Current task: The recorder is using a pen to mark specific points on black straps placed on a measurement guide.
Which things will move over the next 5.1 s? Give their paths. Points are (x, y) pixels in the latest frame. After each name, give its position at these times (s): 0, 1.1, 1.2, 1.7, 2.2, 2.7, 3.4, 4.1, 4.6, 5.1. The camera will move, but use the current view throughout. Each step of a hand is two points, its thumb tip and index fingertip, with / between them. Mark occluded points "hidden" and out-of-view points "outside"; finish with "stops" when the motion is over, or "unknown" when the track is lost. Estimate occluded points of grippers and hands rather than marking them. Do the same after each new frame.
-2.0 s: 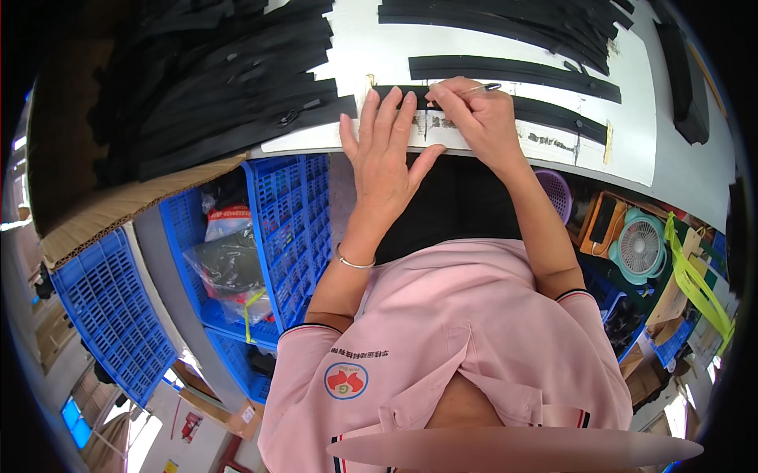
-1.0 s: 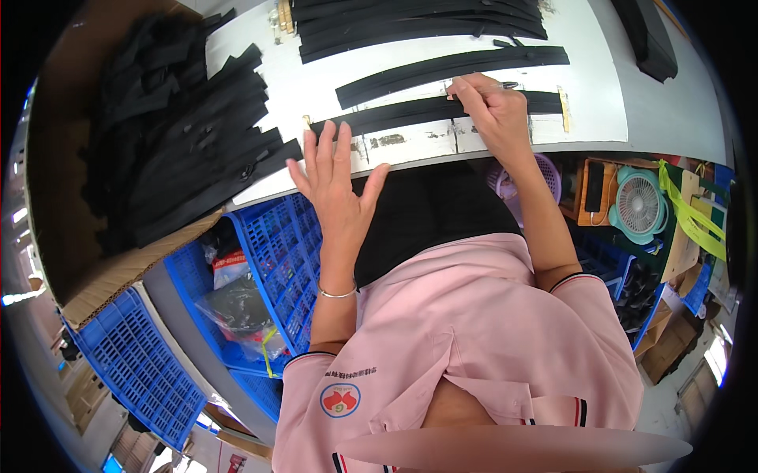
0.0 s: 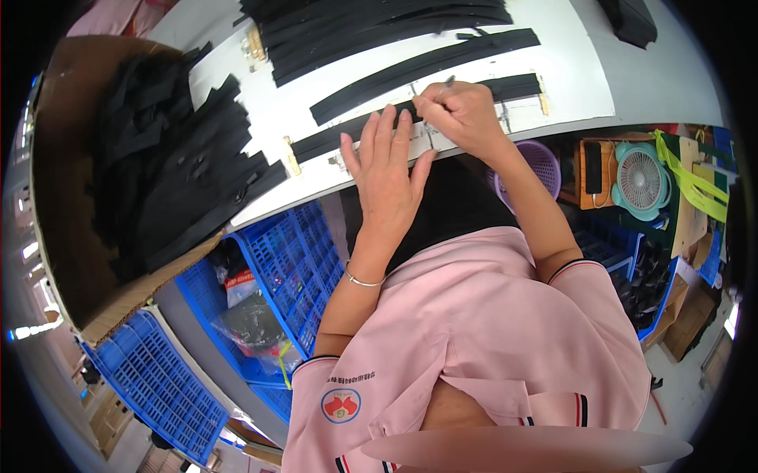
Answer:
silver pen with black tip: (443, 89) (528, 77) (528, 77) (535, 88) (522, 84) (557, 91) (543, 86) (528, 80) (533, 84) (503, 123)
black zipper strap: (412, 111) (412, 111) (412, 111) (412, 111) (412, 111) (403, 85) (393, 50) stops
black zipper strap: (420, 65) (420, 65) (420, 65) (420, 65) (420, 65) (402, 50) (389, 30) stops
black zipper strap: (204, 220) (204, 220) (204, 220) (204, 220) (204, 220) (204, 220) (204, 220) (189, 233) (181, 219) (346, 144)
left hand: (430, 154)/(406, 117) (484, 104)/(481, 90) (482, 105)/(479, 91) (483, 107)/(480, 93) (483, 104)/(480, 91) (445, 79)/(433, 41) (241, 172)/(222, 151) (243, 200)/(228, 176) (235, 181)/(223, 164) (411, 141)/(401, 104)
right hand: (418, 100)/(423, 104) (501, 71)/(493, 77) (498, 74)/(491, 79) (501, 83)/(496, 88) (496, 88)/(495, 94) (539, 78)/(528, 84) (526, 67)/(511, 53) (515, 61)/(500, 51) (513, 60)/(503, 50) (476, 111)/(477, 91)

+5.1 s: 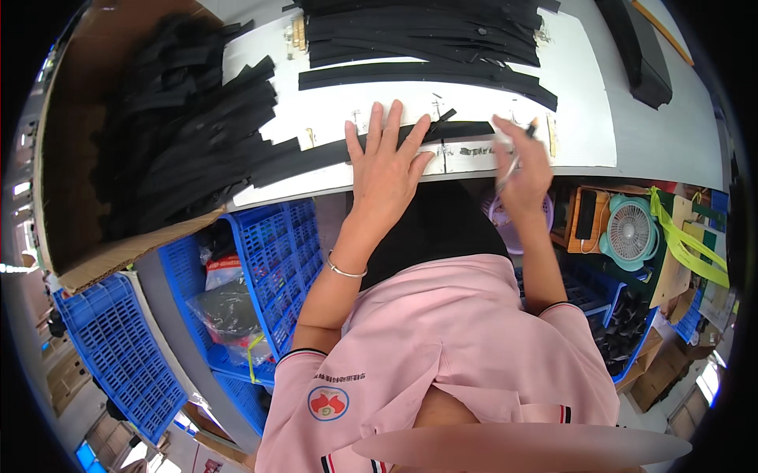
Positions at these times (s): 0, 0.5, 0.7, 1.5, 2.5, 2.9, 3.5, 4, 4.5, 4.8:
silver pen with black tip: (516, 157) (544, 173) (553, 157) (546, 175) (431, 118) (413, 116) (405, 125) (435, 121) (485, 116) (485, 113)
black zipper strap: (370, 145) (423, 131) (418, 127) (434, 130) stops
left hand: (428, 157)/(427, 121) (412, 170)/(402, 134) (397, 145)/(395, 121) (399, 157)/(398, 133) (380, 174)/(359, 141) (382, 175)/(361, 143) (382, 173)/(360, 143) (377, 174)/(358, 144) (371, 176)/(354, 146) (368, 173)/(353, 141)
right hand: (494, 141)/(499, 123) (525, 157)/(531, 140) (533, 141)/(535, 127) (535, 153)/(538, 140) (391, 119)/(385, 113) (372, 125)/(373, 122) (371, 137)/(375, 140) (398, 129)/(393, 134) (450, 111)/(451, 121) (449, 114)/(450, 119)

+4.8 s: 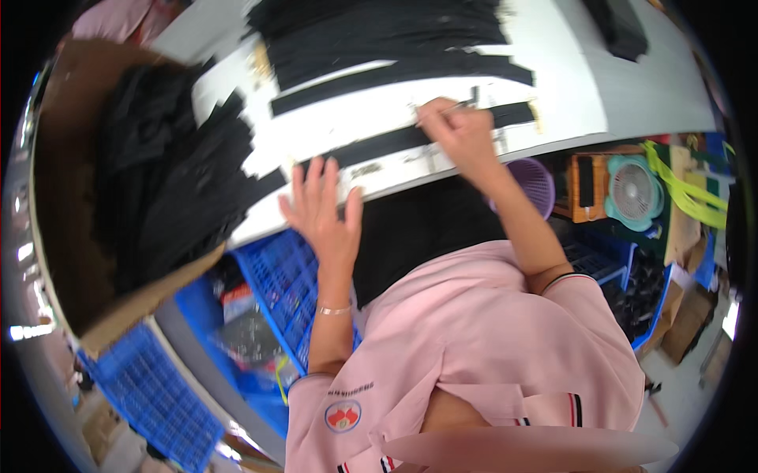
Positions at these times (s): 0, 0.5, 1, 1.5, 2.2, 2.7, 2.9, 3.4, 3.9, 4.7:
silver pen with black tip: (452, 108) (419, 122) (445, 109) (448, 114) (431, 126) (527, 102) (521, 104) (514, 107) (517, 110) (548, 107)
black zipper strap: (400, 71) (400, 71) (400, 71) (400, 71) (400, 71) (400, 71) (400, 71) (400, 71) (400, 71) (385, 58)
black zipper strap: (410, 136) (410, 136) (410, 136) (410, 136) (410, 136) (410, 136) (410, 136) (410, 136) (410, 136) (387, 88)
left hand: (352, 193)/(330, 164) (391, 159)/(388, 146) (406, 144)/(406, 137) (408, 147)/(407, 139) (405, 148)/(403, 142) (400, 147)/(399, 139) (435, 140)/(434, 130) (472, 131)/(474, 122) (473, 128)/(474, 120) (461, 106)/(449, 75)
right hand: (417, 116)/(420, 121) (401, 124)/(409, 132) (415, 114)/(419, 122) (417, 116)/(419, 123) (415, 136)/(419, 142) (498, 98)/(489, 107) (493, 100)/(485, 107) (485, 104)/(484, 108) (489, 112)/(487, 119) (528, 94)/(513, 92)

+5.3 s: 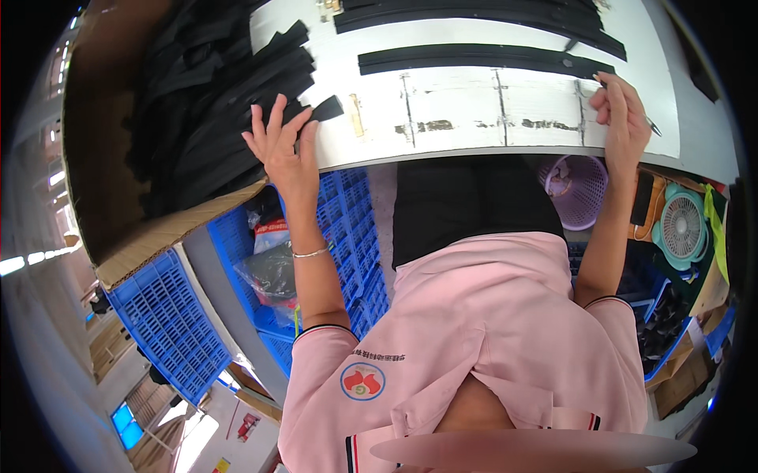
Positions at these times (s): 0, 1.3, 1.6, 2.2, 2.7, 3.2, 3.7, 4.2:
silver pen with black tip: (636, 110) (611, 161) (605, 158) (461, 81) (456, 87) (527, 84) (538, 78) (536, 83)
black zipper strap: (249, 145) (484, 96) stops
left hand: (318, 124)/(314, 113) (424, 145)/(397, 106) (429, 144)/(399, 101) (432, 142)/(400, 102) (433, 143)/(401, 102) (427, 144)/(398, 102) (427, 145)/(397, 103) (484, 107)/(483, 97)
right hand: (608, 86)/(597, 73) (606, 128)/(607, 109) (579, 113)/(575, 95) (417, 88)/(417, 84) (418, 101)/(422, 106) (476, 80)/(465, 89) (502, 73)/(506, 84) (503, 74)/(502, 76)

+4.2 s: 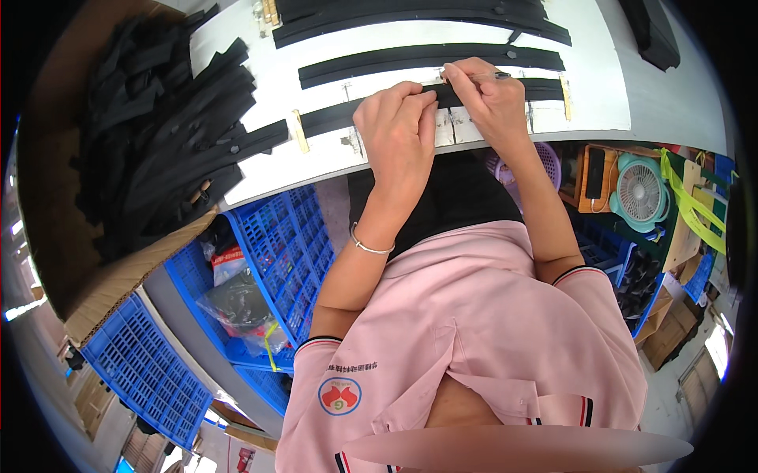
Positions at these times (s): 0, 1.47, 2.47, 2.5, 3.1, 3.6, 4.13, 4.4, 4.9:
silver pen with black tip: (486, 77) (556, 80) (582, 93) (581, 92) (574, 80) (577, 81) (514, 145) (536, 143) (559, 140)
black zipper strap: (429, 54) (429, 54) (429, 25) (425, 22) (429, 32) stops
black zipper strap: (429, 96) (429, 96) (430, 51) stops
black zipper strap: (199, 164) (199, 164) (199, 164) (199, 164) (195, 177) (197, 184) (387, 116) (419, 93) (435, 90)
left hand: (433, 107)/(432, 97) (508, 100)/(512, 90) (486, 76)/(505, 41) (486, 64)/(502, 30) (262, 140)/(256, 121) (248, 150)/(246, 131) (472, 122)/(467, 85) (444, 122)/(432, 79) (400, 136)/(363, 96)
right hand: (451, 71)/(449, 74) (528, 73)/(522, 80) (560, 77)/(544, 84) (560, 75)/(544, 81) (554, 63)/(538, 59) (552, 65)/(537, 62) (490, 115)/(494, 86) (521, 119)/(527, 93) (546, 115)/(549, 92)

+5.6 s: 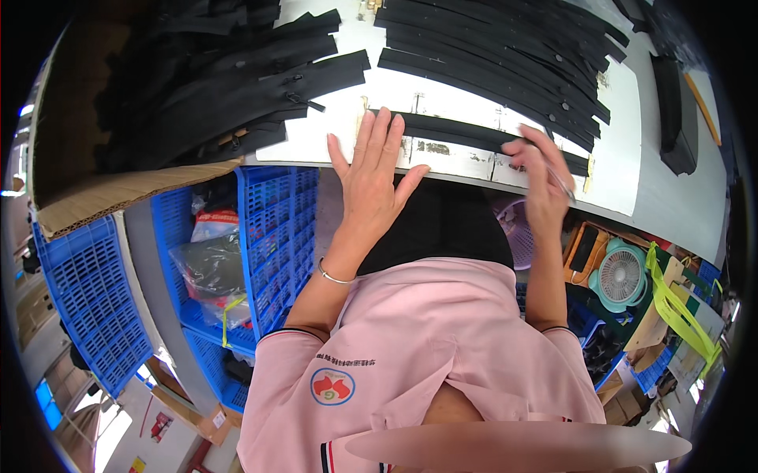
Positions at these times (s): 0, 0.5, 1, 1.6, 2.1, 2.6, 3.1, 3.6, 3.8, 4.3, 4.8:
silver pen with black tip: (553, 174) (469, 118) (463, 123) (508, 139) (547, 132) (540, 136) (534, 139) (551, 145) (600, 162) (588, 161) (578, 155)
right hand: (526, 149)/(518, 133) (431, 113)/(430, 112) (428, 121)/(427, 126) (477, 130)/(466, 135) (517, 119)/(508, 125) (512, 122)/(503, 126) (504, 130)/(500, 138) (521, 142)/(511, 147) (575, 144)/(563, 146) (568, 146)/(559, 146) (561, 143)/(554, 147)

